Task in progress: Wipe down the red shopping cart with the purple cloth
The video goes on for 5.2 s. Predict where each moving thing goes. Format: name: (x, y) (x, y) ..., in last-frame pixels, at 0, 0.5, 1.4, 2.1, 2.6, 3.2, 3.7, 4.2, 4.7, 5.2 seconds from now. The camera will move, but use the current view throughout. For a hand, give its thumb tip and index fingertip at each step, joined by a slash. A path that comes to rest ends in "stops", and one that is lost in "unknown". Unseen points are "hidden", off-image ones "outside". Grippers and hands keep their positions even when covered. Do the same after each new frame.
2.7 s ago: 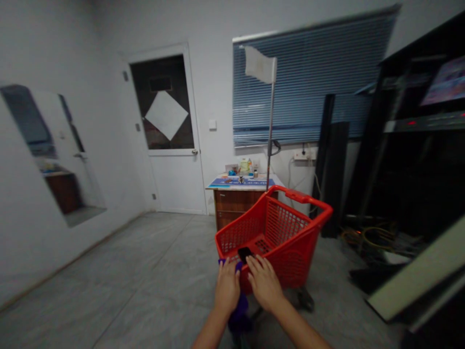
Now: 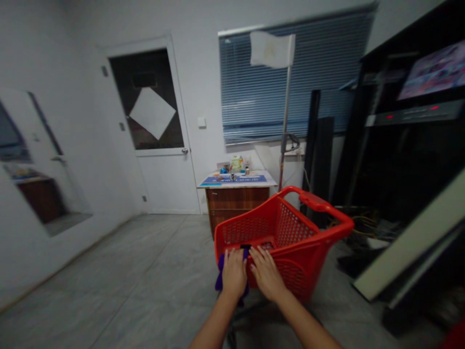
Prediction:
purple cloth: (226, 274) (226, 272) (223, 270) (227, 267) (240, 269) (240, 273) (241, 273) (241, 271) stops
left hand: (241, 260)/(244, 250) (241, 261)/(244, 251) (233, 258)/(237, 249) (240, 257)/(242, 248) (250, 258)/(252, 248) (247, 256)/(249, 248) (247, 256)/(249, 249) (250, 254)/(252, 248) (254, 254)/(256, 248) (251, 253)/(252, 247)
right hand: (252, 265)/(248, 251) (252, 265)/(248, 251) (262, 258)/(260, 243) (267, 260)/(263, 246) (262, 263)/(258, 248) (263, 262)/(258, 248) (262, 262)/(260, 248) (261, 263)/(260, 246) (269, 262)/(267, 247) (271, 263)/(268, 247)

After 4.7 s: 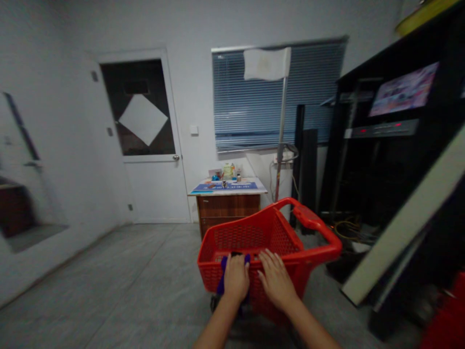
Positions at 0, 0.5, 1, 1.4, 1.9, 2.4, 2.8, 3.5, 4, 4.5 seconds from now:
purple cloth: (231, 276) (233, 280) (233, 282) (246, 282) (251, 279) (251, 281) (245, 280) (262, 282) (263, 280) (268, 280)
left hand: (244, 263)/(246, 256) (241, 262)/(242, 256) (239, 262)/(237, 256) (251, 263)/(253, 253) (254, 264)/(258, 253) (258, 261)/(260, 252) (255, 260)/(257, 252) (266, 262)/(268, 250) (268, 261)/(271, 250) (273, 261)/(275, 249)
right hand: (259, 270)/(257, 255) (261, 271)/(258, 255) (264, 270)/(262, 252) (265, 270)/(262, 254) (265, 270)/(262, 254) (265, 269)/(264, 251) (277, 268)/(273, 250) (278, 267)/(275, 247) (279, 267)/(278, 246) (287, 264)/(285, 247)

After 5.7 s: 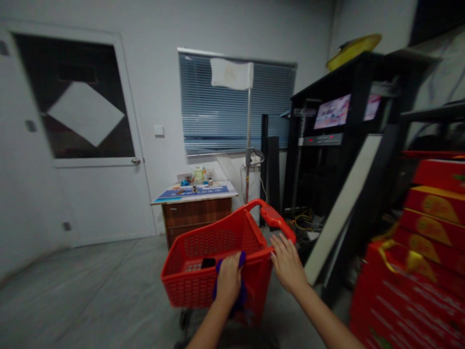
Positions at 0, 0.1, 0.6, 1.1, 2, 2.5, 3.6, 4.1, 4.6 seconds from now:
red shopping cart: (225, 264) (224, 264) (224, 258) (224, 255) (227, 255) (227, 254) stops
left hand: (237, 267)/(242, 254) (234, 268)/(239, 254) (245, 264)/(250, 249) (240, 258)/(244, 247) (246, 260)/(250, 246) (246, 258)/(250, 245) (244, 257)/(247, 245) stops
right hand: (273, 252)/(270, 239) (271, 253)/(268, 240) (268, 253)/(265, 240) (263, 254)/(259, 239) (273, 250)/(268, 238) (267, 251)/(263, 239) (262, 256)/(256, 244) stops

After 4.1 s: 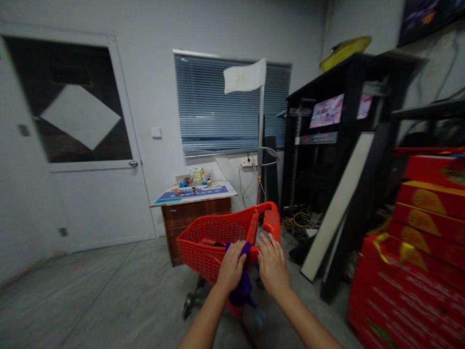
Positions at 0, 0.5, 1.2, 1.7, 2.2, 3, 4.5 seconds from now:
red shopping cart: (229, 249) (230, 249) (230, 249) (230, 248) (233, 245) (237, 242) (242, 242)
purple cloth: (240, 277) (241, 277) (236, 275) (237, 273) (229, 278) (236, 280) (226, 278)
left hand: (243, 255)/(247, 243) (244, 254)/(248, 243) (240, 253)/(243, 243) (242, 252)/(245, 243) (234, 252)/(237, 242) (241, 257)/(245, 245) (230, 252)/(234, 243)
right hand: (261, 252)/(256, 239) (261, 252)/(259, 238) (265, 253)/(260, 239) (261, 254)/(257, 239) (262, 251)/(257, 235) (255, 252)/(254, 237) (244, 255)/(242, 238)

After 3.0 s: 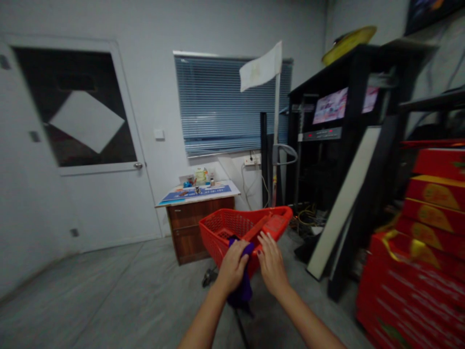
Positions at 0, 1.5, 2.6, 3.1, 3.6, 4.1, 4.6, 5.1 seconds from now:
red shopping cart: (241, 240) (246, 240) (251, 243) (250, 242) (249, 241) (250, 242) (252, 241) (247, 242)
purple cloth: (240, 278) (230, 276) (223, 264) (221, 265) (220, 264) (219, 265) (217, 253) (211, 260)
left hand: (246, 255)/(249, 243) (234, 251)/(237, 242) (227, 251)/(232, 239) (227, 248)/(231, 238) stops
right hand: (260, 251)/(258, 236) (248, 253)/(246, 236) (247, 250)/(243, 233) (247, 250)/(242, 233) (245, 250)/(240, 233) (245, 250)/(240, 233) (250, 248)/(246, 231) (245, 249)/(240, 233)

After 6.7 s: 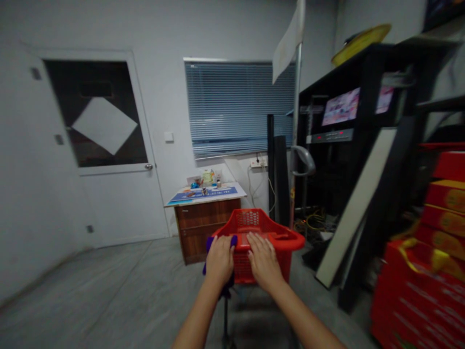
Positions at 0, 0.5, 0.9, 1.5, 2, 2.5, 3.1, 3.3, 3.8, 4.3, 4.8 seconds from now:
red shopping cart: (254, 245) (254, 246) (253, 246) (250, 246) (249, 247) (248, 246) (248, 247) (247, 247) (241, 248) stops
purple cloth: (221, 265) (220, 265) (220, 263) (229, 266) (228, 267) (226, 267) (226, 267) (224, 266) (224, 271) (222, 270) (226, 274)
left hand: (230, 246)/(234, 237) (229, 245)/(231, 236) (232, 247)/(234, 237) (238, 245)/(240, 235) (239, 245)/(240, 235) (234, 246)/(236, 235) (234, 245)/(237, 235) (230, 242)/(232, 233) (231, 243)/(232, 234) (229, 241)/(231, 233) (234, 236)/(235, 230)
right hand: (252, 252)/(247, 236) (251, 252)/(246, 236) (249, 254)/(244, 236) (258, 255)/(252, 238) (255, 255)/(251, 238) (255, 256)/(250, 238) (256, 258)/(253, 238) (259, 258)/(258, 239) (263, 257)/(259, 239) stops

